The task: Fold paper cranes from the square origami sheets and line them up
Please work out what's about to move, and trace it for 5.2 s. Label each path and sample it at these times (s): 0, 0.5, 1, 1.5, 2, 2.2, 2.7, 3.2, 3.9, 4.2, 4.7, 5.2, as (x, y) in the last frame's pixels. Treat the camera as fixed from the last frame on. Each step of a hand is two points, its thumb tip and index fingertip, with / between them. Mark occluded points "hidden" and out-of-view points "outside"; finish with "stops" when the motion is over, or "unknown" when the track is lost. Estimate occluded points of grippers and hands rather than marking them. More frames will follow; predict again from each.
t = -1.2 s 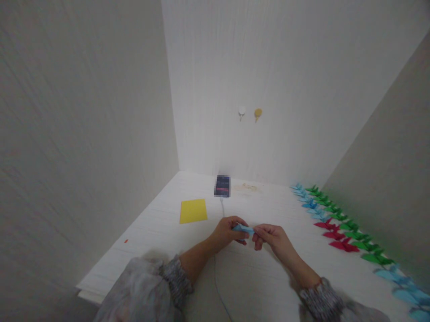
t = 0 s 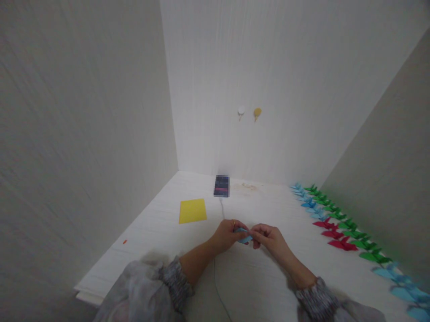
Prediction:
light blue folded origami paper: (245, 237) (243, 236) (244, 235) (244, 237) (244, 238) (245, 238) (243, 238) (241, 226) (244, 231) (244, 232) (244, 233) (245, 236)
left hand: (249, 234)/(249, 232) (246, 226)/(247, 232) (248, 235)/(248, 235) (248, 232)/(249, 236) (250, 234)/(251, 234) (250, 233)/(251, 235) (248, 228)/(248, 233) (243, 218)/(245, 222) (243, 219)/(244, 218) (241, 217)/(245, 218) (241, 218)/(244, 220) (240, 218)/(243, 223)
right hand: (251, 231)/(251, 236) (250, 230)/(250, 240) (257, 223)/(250, 233) (254, 228)/(249, 223) (253, 228)/(249, 230) (253, 227)/(248, 230) (251, 226)/(249, 228) (244, 230)/(246, 217) (250, 230)/(244, 220) (251, 232)/(244, 220) (250, 235)/(241, 222) (251, 237)/(240, 223)

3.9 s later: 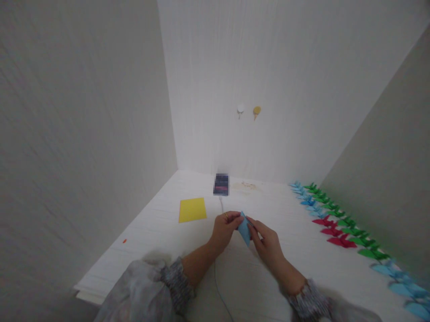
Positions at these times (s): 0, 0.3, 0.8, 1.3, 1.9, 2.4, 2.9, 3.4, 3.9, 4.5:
left hand: (243, 218)/(244, 216) (242, 215)/(245, 216) (241, 217)/(244, 219) (240, 217)/(243, 222) (241, 216)/(245, 220) (240, 215)/(244, 220) (239, 215)/(239, 223) (240, 217)/(240, 224) (245, 221)/(241, 213) (239, 213)/(237, 208)
right hand: (250, 229)/(244, 218) (251, 230)/(244, 219) (250, 234)/(241, 220) (251, 235)/(241, 222) (249, 236)/(240, 223) (248, 229)/(243, 225) (245, 226)/(244, 231) (241, 230)/(242, 233) stops

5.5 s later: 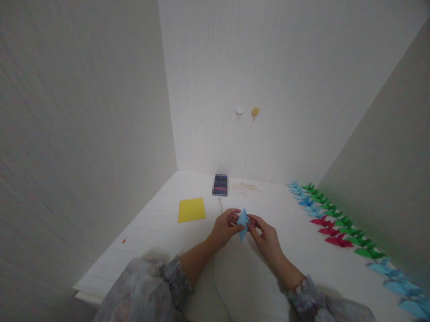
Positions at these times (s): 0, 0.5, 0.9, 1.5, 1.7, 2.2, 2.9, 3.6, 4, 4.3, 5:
light blue folded origami paper: (243, 223) (246, 231) (246, 216) (248, 216) (248, 216) (245, 224) (244, 226) (243, 226) (242, 227) stops
left hand: (245, 227)/(240, 212) (243, 220)/(238, 215) (239, 216)/(236, 215) (244, 222)/(236, 212) (244, 221)/(237, 213) (244, 225)/(240, 220) (244, 227)/(241, 225) (244, 232)/(237, 221) (244, 230)/(236, 220) (244, 229)/(233, 217) (243, 232)/(230, 217)
right hand: (249, 225)/(246, 216) (251, 228)/(241, 222) (252, 222)/(255, 212) (249, 222)/(257, 217) (251, 221)/(257, 217) (248, 226)/(247, 222) (250, 228)/(248, 226) (248, 228)/(246, 224) (247, 229)/(245, 233) stops

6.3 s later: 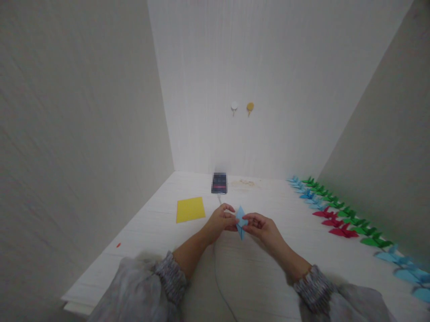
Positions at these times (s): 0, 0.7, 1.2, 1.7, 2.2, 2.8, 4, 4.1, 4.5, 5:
light blue folded origami paper: (241, 222) (243, 226) (243, 226) (242, 227) (241, 228) (242, 233) (245, 225) (244, 223) (245, 223) (247, 227)
left hand: (240, 220)/(233, 212) (244, 223)/(239, 217) (243, 220)/(241, 218) (239, 223)/(243, 217) (236, 226)/(244, 223) (242, 222)/(245, 228) (247, 243)/(248, 224) (248, 238)/(247, 222) (248, 231)/(245, 221) (248, 237)/(245, 222)
right hand: (244, 227)/(244, 218) (245, 220)/(248, 221) (244, 222)/(245, 222) (248, 227)/(243, 225) (251, 237)/(247, 236) (250, 240)/(242, 245) (251, 226)/(252, 229) (251, 225)/(253, 227) (249, 223)/(246, 222) (248, 223)/(246, 221)

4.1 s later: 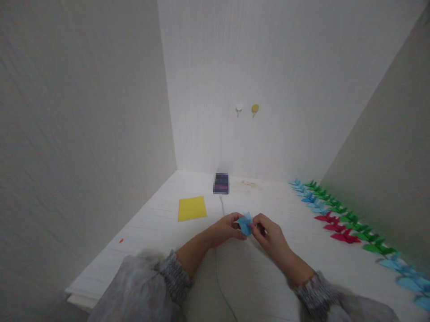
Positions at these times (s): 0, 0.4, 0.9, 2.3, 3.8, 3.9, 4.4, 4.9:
light blue folded origami paper: (245, 224) (245, 224) (247, 228) (249, 230) (249, 232) stops
left hand: (248, 239)/(248, 223) (248, 233)/(245, 223) (248, 238)/(245, 224) (248, 228)/(248, 224) stops
right hand: (251, 227)/(253, 229) (250, 224)/(247, 223) (248, 225)/(247, 223) (252, 220)/(246, 221) (251, 220)/(248, 217) (251, 220)/(249, 219) (253, 218)/(249, 221) (249, 220)/(248, 222)

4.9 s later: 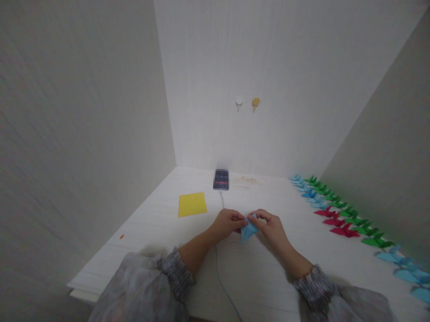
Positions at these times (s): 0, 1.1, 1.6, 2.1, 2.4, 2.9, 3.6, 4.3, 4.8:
light blue folded origami paper: (249, 230) (249, 228) (250, 229) (248, 231) (249, 230) (248, 227) (245, 218) (241, 215) (238, 213)
left hand: (249, 223)/(247, 223) (249, 224)/(248, 224) (250, 224)/(249, 224) (249, 225)/(247, 224) (250, 227)/(248, 224) (248, 223)/(243, 217) (245, 218)/(242, 217) (241, 208)/(242, 215) (237, 203)/(240, 214)
right hand: (251, 216)/(249, 217) (252, 213)/(249, 217) (251, 216)/(249, 221) (252, 215)/(248, 219) (251, 216)/(248, 220) (250, 215)/(247, 216) (250, 216)/(247, 215) (246, 217)/(241, 211) (243, 220)/(237, 208)

